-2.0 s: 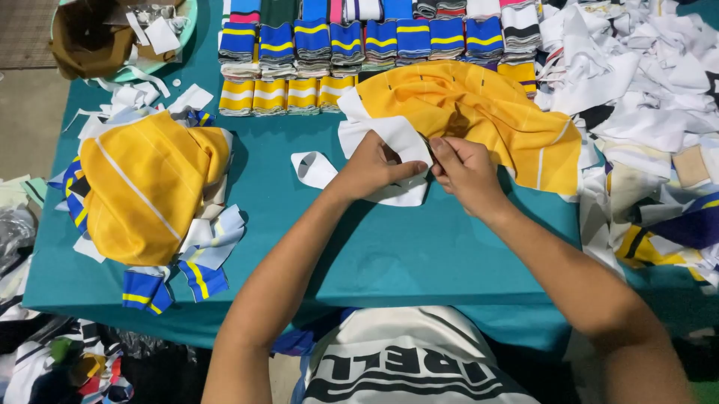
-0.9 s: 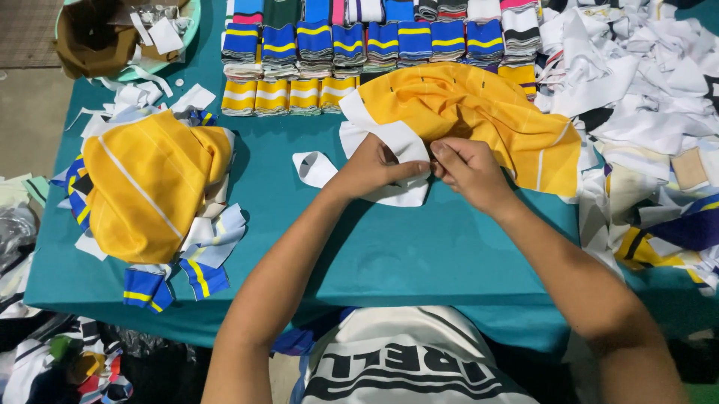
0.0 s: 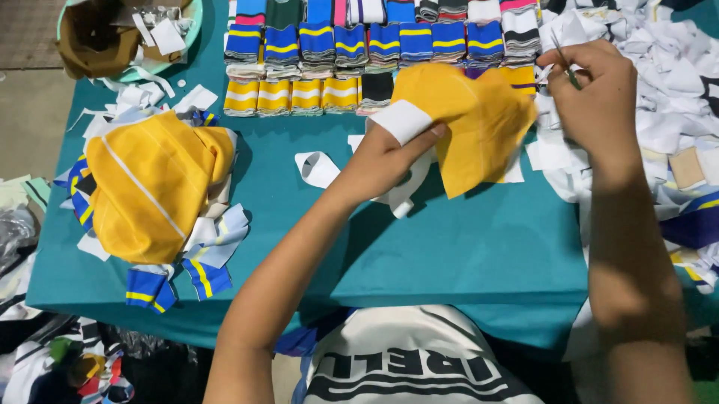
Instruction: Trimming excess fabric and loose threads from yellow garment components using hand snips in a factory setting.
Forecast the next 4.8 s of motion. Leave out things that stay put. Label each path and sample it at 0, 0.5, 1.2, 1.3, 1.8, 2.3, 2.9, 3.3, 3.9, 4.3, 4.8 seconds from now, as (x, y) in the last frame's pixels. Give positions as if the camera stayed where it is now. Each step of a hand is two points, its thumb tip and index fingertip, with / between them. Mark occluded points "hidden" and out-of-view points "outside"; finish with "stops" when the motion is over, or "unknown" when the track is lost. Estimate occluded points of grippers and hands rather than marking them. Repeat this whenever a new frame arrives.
yellow fabric piece with white edge: (463, 121) (443, 125) (443, 117) (441, 117) (452, 114) stops
red and green thread snips: (567, 67) (522, 95) (503, 101) (495, 107) (435, 144) (434, 144) (437, 144) (439, 145) (440, 144) stops
left hand: (441, 131)/(447, 105) (403, 130)/(404, 120) (402, 134)/(400, 122) (411, 138)/(405, 121) (414, 138)/(410, 103) (416, 134)/(402, 91) (421, 142)/(405, 96) (427, 144)/(407, 94) (430, 147)/(409, 95) (426, 144)/(405, 95) (436, 154)/(420, 103)
right hand: (557, 69)/(541, 58) (501, 85)/(500, 79) (501, 107)/(497, 87) (487, 110)/(484, 92) (437, 126)/(434, 161) (443, 128)/(432, 166) (441, 125)/(432, 163) (444, 124)/(436, 159) (445, 125)/(439, 158) (446, 125)/(440, 159) (452, 123)/(445, 157)

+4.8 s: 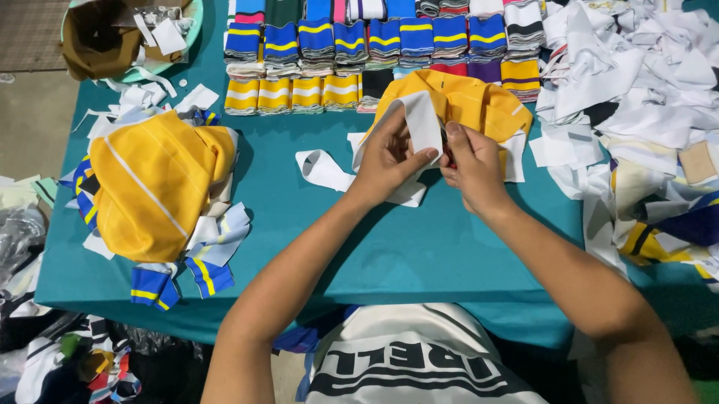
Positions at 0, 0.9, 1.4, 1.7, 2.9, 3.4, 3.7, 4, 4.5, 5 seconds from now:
yellow fabric piece with white edge: (453, 108) (453, 108) (452, 108) (452, 108) (449, 108) (443, 110) (458, 131) (454, 126) (476, 132) (477, 124)
red and green thread snips: (445, 141) (445, 141) (447, 142) (447, 147) hidden (554, 105) (588, 95) (580, 100) (502, 121) (428, 140)
left hand: (436, 152)/(420, 100) (438, 154)/(424, 101) (435, 154)/(425, 109) (437, 154)/(425, 103) (425, 136)/(420, 121) (379, 96)/(384, 112) (394, 129)/(394, 125) (388, 124)/(386, 109) (420, 137)/(409, 146) (407, 134)/(395, 120)
right hand: (452, 121)/(445, 155) (451, 120)/(445, 156) (453, 122)/(445, 155) (452, 123)/(443, 157) (430, 151)/(442, 149) (527, 107)/(526, 87) (559, 105)/(555, 82) (549, 95)/(549, 86) (592, 69)/(619, 63) (424, 146)/(424, 169)

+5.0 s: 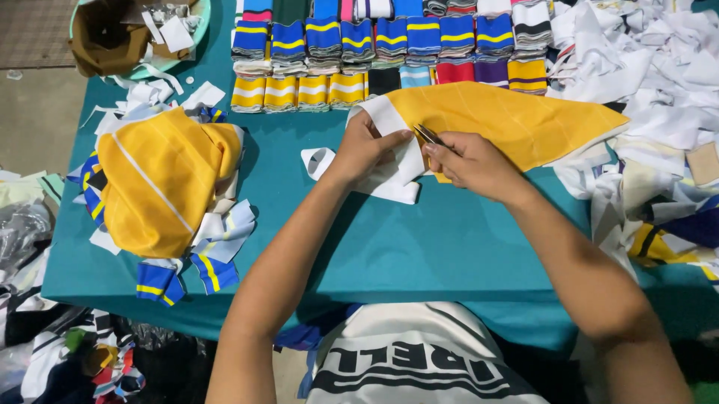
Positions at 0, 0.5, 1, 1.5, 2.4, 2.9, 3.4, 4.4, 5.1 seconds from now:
left hand: (413, 133)/(402, 119) (417, 145)/(409, 109) (417, 147)/(411, 110) (417, 148)/(412, 110) (419, 148)/(412, 110) (420, 152)/(414, 114) (414, 157)/(411, 120) stops
right hand: (430, 145)/(430, 168) (438, 128)/(434, 170) stops

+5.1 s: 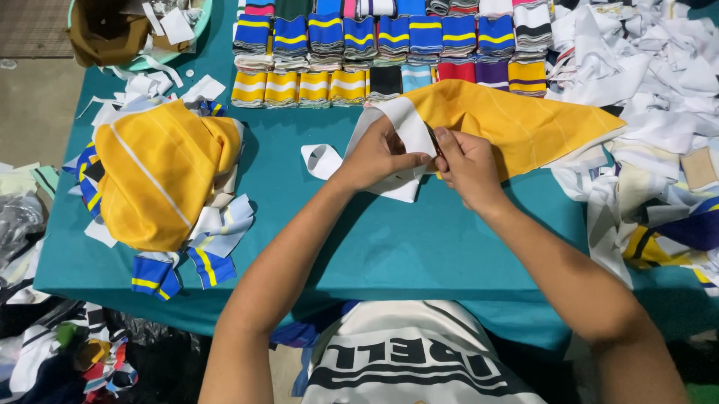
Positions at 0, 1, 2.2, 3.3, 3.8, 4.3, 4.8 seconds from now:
red and green thread snips: (436, 146) (438, 146) (439, 145) (455, 166) stops
left hand: (415, 160)/(414, 124) (428, 171)/(429, 133) (432, 164)/(429, 122) (417, 128)/(398, 152) (416, 127)/(400, 150) stops
right hand: (439, 124)/(441, 166) (440, 124)/(441, 165) (441, 121)/(444, 166) (657, 2)/(639, 26) (614, 55)/(646, 15) (618, 45)/(645, 11) (616, 49)/(649, 22)

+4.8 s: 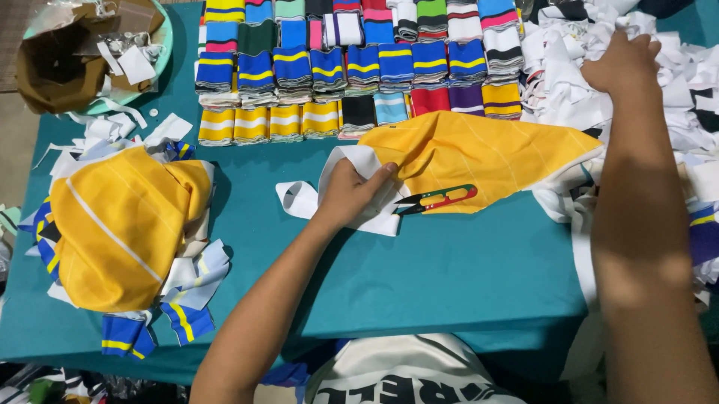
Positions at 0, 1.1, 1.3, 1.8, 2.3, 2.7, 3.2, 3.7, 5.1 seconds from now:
right hand: (590, 65)/(619, 38) (590, 47)/(597, 50) (606, 28)/(608, 36) (565, 14)/(568, 27) (567, 33)/(612, 22) (574, 21)/(608, 6) (587, 31)/(627, 17) (574, 50)/(602, 29) (580, 57)/(610, 28)

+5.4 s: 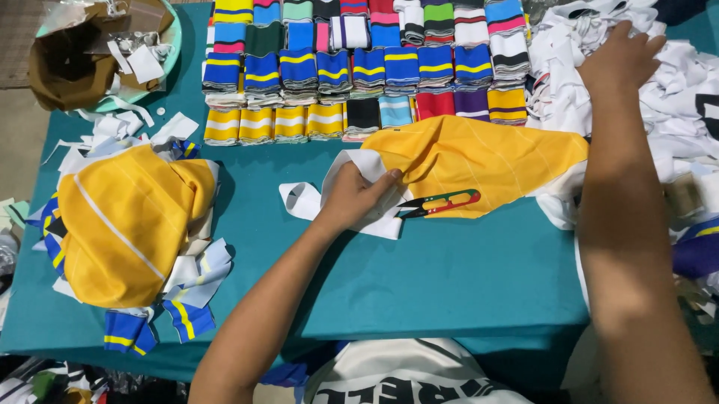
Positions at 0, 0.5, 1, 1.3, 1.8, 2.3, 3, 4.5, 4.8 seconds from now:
yellow fabric piece with white edge: (464, 162) (464, 161) (463, 162) (464, 162) (466, 165) (458, 156) (424, 145) (452, 169) (437, 167)
red and green thread snips: (442, 203) (442, 203) (442, 203) (442, 203) (442, 203) (434, 205) (521, 119) (437, 160) (451, 146)
left hand: (400, 170)/(389, 179) (398, 170)/(388, 181) (399, 169)/(388, 176) (399, 171)/(389, 181) (401, 176)/(389, 163) (382, 165)/(369, 155) (358, 132)/(351, 127) (396, 164)/(384, 151) (375, 151)/(367, 149)
right hand: (584, 60)/(625, 24) (580, 58)/(624, 26) (581, 60)/(624, 27) (580, 61)/(624, 28) (570, 61)/(615, 16) (438, 216)/(444, 210) (499, 143)/(519, 112) (427, 181)/(433, 156) (442, 153)/(443, 141)

